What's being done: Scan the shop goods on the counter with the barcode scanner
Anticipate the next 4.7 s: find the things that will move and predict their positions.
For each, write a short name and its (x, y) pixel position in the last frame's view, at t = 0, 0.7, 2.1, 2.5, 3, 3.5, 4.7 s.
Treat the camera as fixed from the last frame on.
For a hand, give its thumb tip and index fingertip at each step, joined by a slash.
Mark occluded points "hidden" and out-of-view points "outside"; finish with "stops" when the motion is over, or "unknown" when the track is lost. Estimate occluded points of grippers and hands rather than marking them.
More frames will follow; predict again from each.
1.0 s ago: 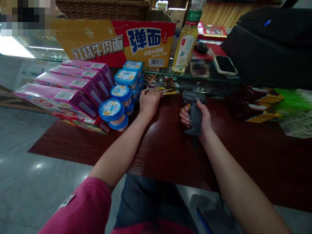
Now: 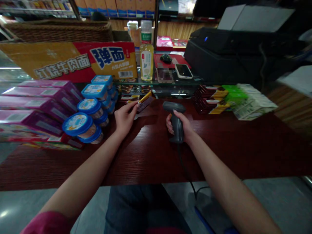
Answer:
gray barcode scanner: (176, 121) (246, 130) (153, 118) (155, 120) (170, 118) (247, 135) (168, 116)
brown and yellow snack pack: (144, 102) (221, 102) hidden hidden hidden hidden hidden
brown and yellow snack pack: hidden (143, 98) (134, 99) (141, 100) (142, 101) (232, 98) hidden
brown and yellow snack pack: hidden hidden hidden hidden hidden (142, 100) (137, 103)
left hand: (139, 105)/(139, 101) (214, 107)/(223, 103) (133, 101)/(135, 101) (135, 101)/(138, 101) (138, 102)/(139, 100) (216, 103)/(221, 98) (138, 108)/(140, 102)
right hand: (174, 110)/(170, 119) (257, 118)/(242, 126) (150, 111)/(148, 120) (149, 111)/(149, 121) (168, 109)/(163, 118) (257, 124)/(238, 129) (168, 106)/(164, 116)

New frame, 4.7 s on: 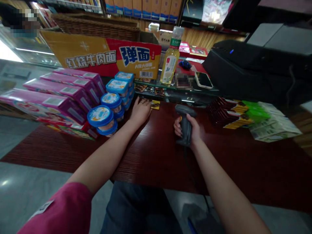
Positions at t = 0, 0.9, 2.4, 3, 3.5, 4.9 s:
gray barcode scanner: (185, 124) (175, 126) (267, 158) (199, 156) (163, 156) (192, 166)
brown and yellow snack pack: (154, 105) (159, 107) (265, 116) hidden hidden hidden
round blue-lidded tub: (101, 118) (101, 118) (101, 118) (101, 118) (109, 125) (153, 130)
left hand: (152, 109)/(154, 103) (153, 102)/(154, 106) (234, 125)/(242, 114) (103, 135)/(87, 115) (107, 139)/(112, 130) (155, 129)/(153, 122)
right hand: (187, 114)/(180, 123) (171, 117)/(168, 127) (281, 151)/(258, 152) (200, 144)/(193, 152) (161, 142)/(157, 153) (190, 157)/(179, 162)

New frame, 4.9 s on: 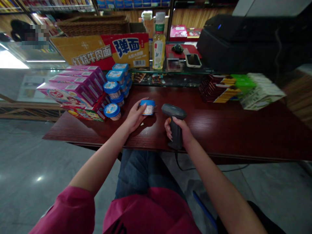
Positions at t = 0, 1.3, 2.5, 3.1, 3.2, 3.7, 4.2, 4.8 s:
gray barcode scanner: (175, 125) (278, 130) (162, 124) (171, 126) (171, 126) (207, 124) (274, 129) (275, 128)
round blue-lidded tub: (147, 107) (243, 99) (240, 101) stops
round blue-lidded tub: (113, 112) (113, 112) (132, 117) (150, 108) (150, 109) (173, 111) (259, 90) (255, 88)
left hand: (147, 104)/(147, 101) (243, 102)/(249, 98) (128, 118)/(132, 109) (148, 108)/(149, 101) (147, 108)/(149, 101) (174, 113)/(174, 106) (260, 95)/(269, 90) (258, 92)/(266, 82)
right hand: (172, 118)/(167, 125) (286, 120)/(267, 123) (159, 114)/(155, 123) (168, 118)/(163, 127) (168, 118)/(164, 127) (207, 114)/(197, 121) (288, 118)/(268, 122) (287, 118)/(268, 122)

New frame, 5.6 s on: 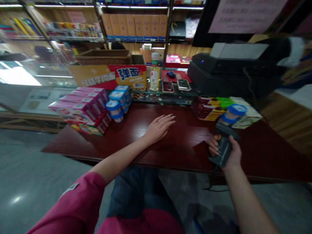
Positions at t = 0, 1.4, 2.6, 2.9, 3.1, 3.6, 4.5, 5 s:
gray barcode scanner: (224, 145) (151, 135) (183, 138) (247, 149) (276, 158) (273, 157) (150, 130) (149, 132)
round blue-lidded tub: (114, 108) (135, 120) (155, 128) (209, 139) (236, 136) (251, 130) hidden hidden
round blue-lidded tub: (118, 116) (118, 116) (118, 116) (118, 116) (118, 116) (118, 116) (118, 115) (135, 122)
left hand: (166, 130)/(175, 123) (132, 119)/(133, 116) (155, 133)/(158, 126) (206, 144)/(217, 140) (232, 140)/(243, 137) (244, 132)/(257, 126) (119, 120)/(119, 111) (131, 121)/(133, 115)
right hand: (228, 136)/(217, 139) (148, 129)/(146, 137) (182, 130)/(175, 135) (253, 141)/(238, 144) (293, 151)/(271, 151) (286, 148)/(265, 148) (147, 121)/(144, 131) (146, 125)/(143, 134)

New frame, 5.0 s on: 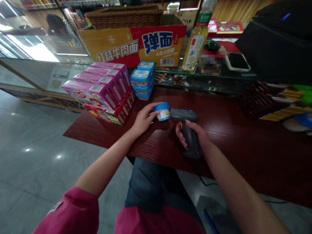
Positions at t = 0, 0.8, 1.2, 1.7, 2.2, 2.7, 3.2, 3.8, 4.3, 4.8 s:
gray barcode scanner: (189, 131) (186, 133) (211, 134) outside outside outside outside outside (244, 133) (196, 117)
round blue-lidded tub: (162, 112) (158, 111) (170, 113) (282, 141) outside outside outside outside hidden hidden
left hand: (160, 111)/(162, 103) (158, 112)/(157, 103) (173, 123)/(177, 111) (283, 149)/(305, 145) outside outside outside outside (164, 102)/(170, 89) (149, 87)/(145, 79)
right hand: (185, 120)/(178, 131) (180, 124)/(176, 134) (212, 124)/(199, 131) outside outside outside outside outside (259, 120)/(241, 125) (200, 102)/(190, 110)

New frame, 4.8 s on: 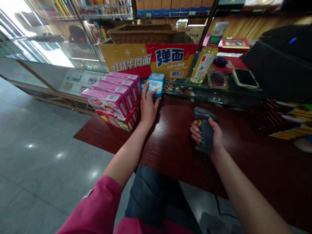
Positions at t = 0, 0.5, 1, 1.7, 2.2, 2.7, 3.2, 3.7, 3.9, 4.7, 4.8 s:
gray barcode scanner: (205, 129) (208, 132) (209, 133) (210, 137) outside outside outside (276, 163) (224, 139) (213, 139) (211, 140)
rectangular light blue tub: (154, 88) (176, 100) (173, 110) (176, 113) (228, 145) (309, 157) (305, 145) (298, 145) stops
rectangular light blue tub: (152, 95) (152, 95) (152, 95) (152, 95) (152, 95) (152, 95) (152, 95) (152, 95) (153, 94) (175, 115) (176, 115)
left hand: (159, 97)/(156, 90) (172, 105)/(171, 97) (169, 106)/(176, 106) (179, 113)/(179, 103) (228, 156)/(237, 143) (300, 166)/outside (301, 155)/outside (199, 127)/(211, 116) (163, 109)/(162, 92) (171, 107)/(175, 109) (173, 108)/(175, 108)
right hand: (209, 115)/(199, 123) (212, 120)/(200, 126) (212, 122)/(200, 129) (209, 124)/(201, 135) outside/(305, 179) outside outside (280, 150)/(262, 155) (226, 127)/(215, 134) (215, 127)/(205, 139) (212, 127)/(203, 140)

